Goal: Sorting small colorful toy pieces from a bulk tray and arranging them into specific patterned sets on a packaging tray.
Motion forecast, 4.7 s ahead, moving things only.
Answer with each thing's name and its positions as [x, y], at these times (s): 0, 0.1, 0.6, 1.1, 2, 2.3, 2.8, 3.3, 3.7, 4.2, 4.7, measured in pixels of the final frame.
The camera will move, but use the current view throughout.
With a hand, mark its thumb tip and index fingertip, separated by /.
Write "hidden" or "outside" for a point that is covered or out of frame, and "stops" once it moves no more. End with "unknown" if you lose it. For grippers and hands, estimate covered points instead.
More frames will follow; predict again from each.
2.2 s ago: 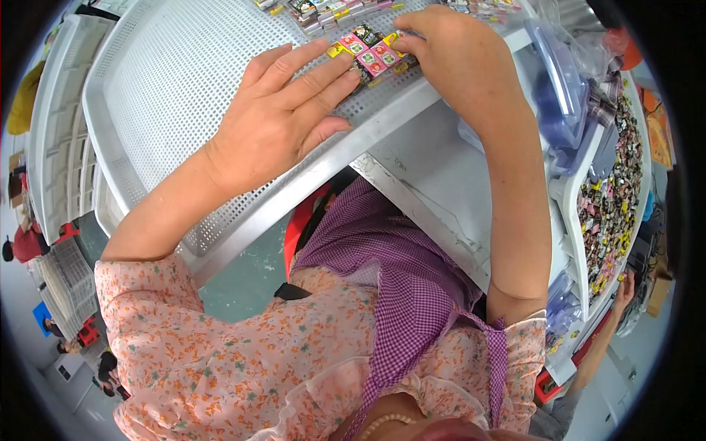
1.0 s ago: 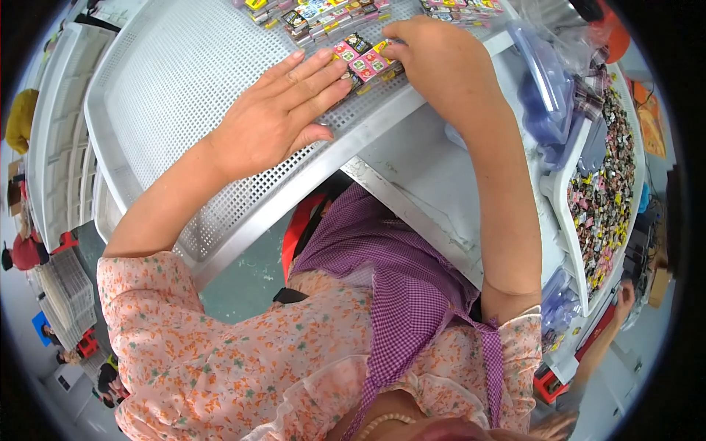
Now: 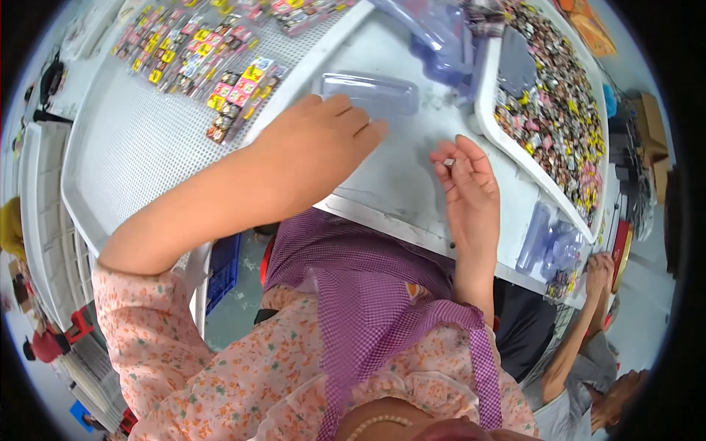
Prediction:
stack of bluish plastic blister trays: [370, 95] [373, 98] [431, 185] [431, 184] [447, 192] [397, 147] [366, 100] stops
clear T-shaped blister tray: hidden hidden hidden hidden [482, 199] [465, 201] [460, 197] [451, 197] stops
left hand: [337, 155]/[367, 133] [337, 138]/[361, 124] [407, 222]/[423, 217] [404, 220]/[426, 215] [412, 196]/[461, 161] [356, 137]/[396, 125] [494, 135]/[508, 127] [501, 140]/[503, 103] [502, 144]/[500, 115] [509, 143]/[502, 107] [508, 141]/[499, 111]
right hand: [458, 162]/[455, 139] [477, 174]/[468, 156] [455, 179]/[464, 161] [447, 186]/[456, 175] [511, 206]/[513, 210] [491, 202]/[497, 203] [475, 208]/[470, 184] [449, 203]/[458, 183] [544, 195]/[559, 183] [545, 156]/[558, 150] [551, 92]/[557, 99]

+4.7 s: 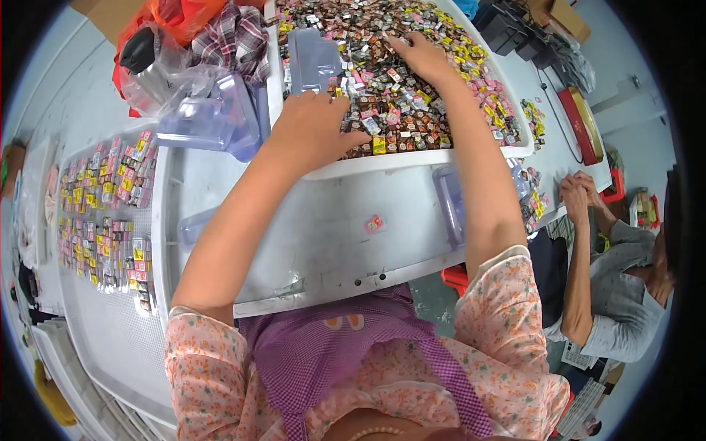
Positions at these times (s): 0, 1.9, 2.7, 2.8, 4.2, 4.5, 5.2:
handful of small toy pieces: hidden [413, 196] [387, 210] stops
handful of small toy pieces: hidden [291, 191] [327, 219] [327, 219] hidden hidden hidden
left hand: [359, 140]/[335, 116] [312, 194]/[316, 172] [333, 225]/[332, 216] [336, 223]/[336, 213] [362, 231]/[362, 225] [349, 235]/[352, 229] [354, 229]/[342, 225]
right hand: [390, 42]/[407, 40] [405, 189]/[400, 185] [379, 207]/[381, 204] stops

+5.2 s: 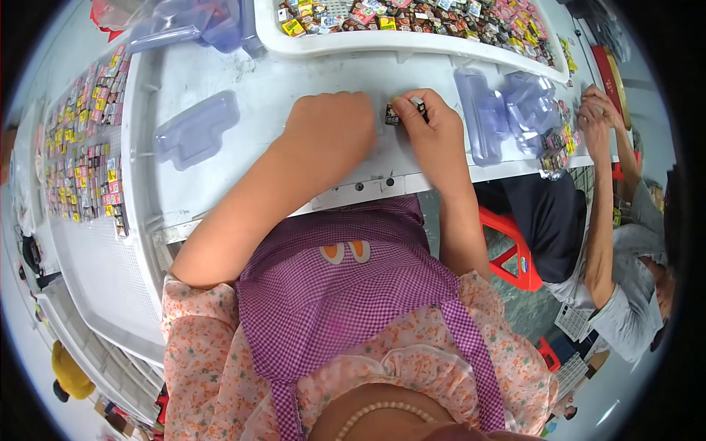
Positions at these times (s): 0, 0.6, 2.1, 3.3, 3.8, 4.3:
clear T-shaped blister tray: hidden hidden [344, 138] [346, 118] [323, 119] [323, 119]
handful of small toy pieces: [405, 111] [403, 112] [375, 123] [391, 164] [387, 125] [343, 114]
handful of small toy pieces: hidden hidden [339, 131] hidden [288, 110] [312, 99]
left hand: [359, 126]/[345, 121] [351, 136]/[353, 125] [329, 140]/[323, 131] [344, 125]/[332, 115] [302, 117]/[303, 81] [309, 101]/[313, 84]
right hand: [394, 101]/[394, 103] [391, 102]/[391, 105] [371, 119]/[374, 109] [386, 174]/[393, 153] [383, 136]/[386, 114] [346, 122]/[345, 101]

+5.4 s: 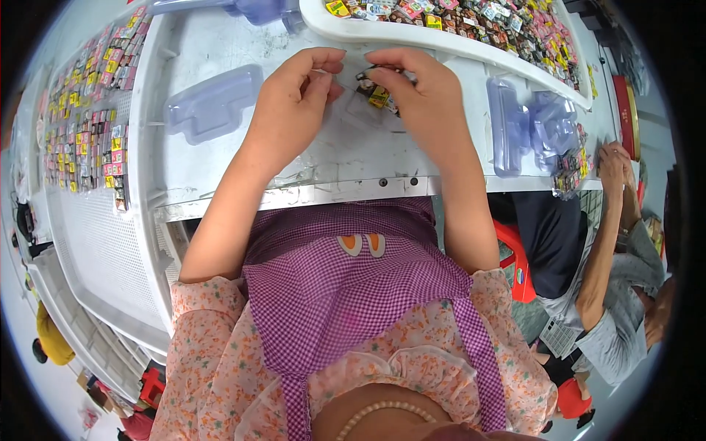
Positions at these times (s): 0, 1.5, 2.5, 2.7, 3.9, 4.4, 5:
clear T-shaped blister tray: [371, 101] [371, 101] [378, 104] [377, 104] [357, 105] [364, 115] [362, 111]
handful of small toy pieces: [381, 79] [451, 89] hidden hidden hidden hidden hidden
handful of small toy pieces: [320, 75] [373, 81] hidden hidden hidden hidden hidden
left hand: [324, 78]/[340, 59] [371, 100]/[375, 86] [341, 91]/[346, 76] [341, 84]/[342, 76] [333, 103]/[342, 72] [339, 123]/[333, 78] [355, 122]/[359, 96]
right hand: [378, 74]/[370, 58] [492, 77]/[449, 48] [395, 116]/[403, 93] [393, 117]/[402, 94] [350, 141]/[357, 83] [384, 125]/[402, 67] [384, 126]/[387, 96]

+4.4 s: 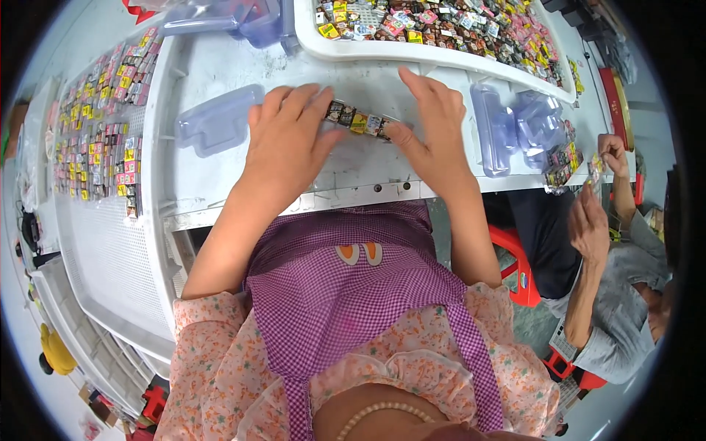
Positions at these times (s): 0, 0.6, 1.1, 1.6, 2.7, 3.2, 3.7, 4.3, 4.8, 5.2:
white toy piece: hidden hidden hidden [395, 18] [338, 130] hidden hidden [349, 136] [342, 136] [343, 137]
few dark toy pieces: hidden hidden hidden hidden [375, 133] [362, 134] [381, 131] [405, 129] [370, 134] [368, 137]
left hand: [335, 136]/[328, 94] [350, 135]/[353, 110] [407, 41]/[416, 9] [409, 36]/[400, 21] [334, 135]/[338, 116] [347, 137]/[350, 127] [322, 154]/[357, 123] [325, 143]/[340, 117] [332, 164]/[343, 136] [332, 163]/[346, 138]
right hand: [376, 134]/[390, 80] [378, 136]/[379, 108] [468, 23]/[486, 8] [450, 19]/[456, 14] [371, 135]/[370, 118] [373, 134]/[370, 122] [375, 165]/[376, 138] [408, 142]/[409, 129] [376, 148]/[378, 138] [386, 147]/[378, 129]

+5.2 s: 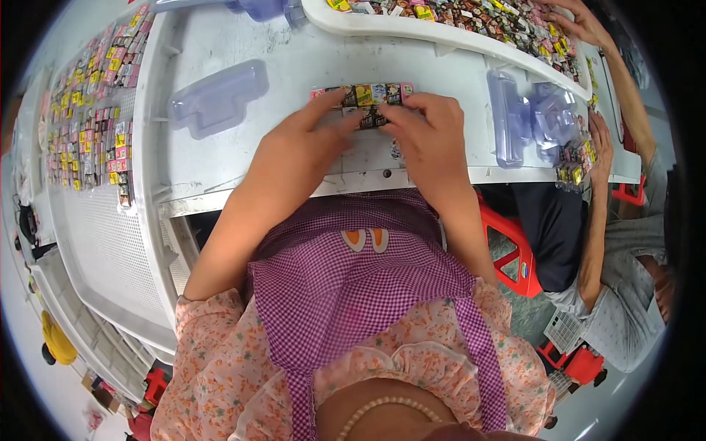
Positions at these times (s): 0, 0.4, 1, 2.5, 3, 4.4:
clear T-shaped blister tray: [363, 103] [363, 100] [363, 103] [369, 132] [234, 110] [120, 147]
pink toy piece: [406, 90] [406, 90] [406, 90] [392, 95] [231, 36] [134, 115]
white toy piece: [350, 116] [350, 117] [350, 117] [376, 157] [254, 146] hidden
few dark toy pieces: [376, 117] [379, 115] [379, 115] [392, 135] [271, 92] hidden
left hand: [337, 144]/[353, 117] [314, 115]/[319, 94] outside [355, 135]/[353, 86] [196, 144]/[197, 101] [116, 177]/[133, 156]
right hand: [395, 129]/[388, 110] [399, 161]/[399, 139] [400, 130]/[408, 99] [409, 122]/[404, 98] [420, 120]/[429, 87] unknown

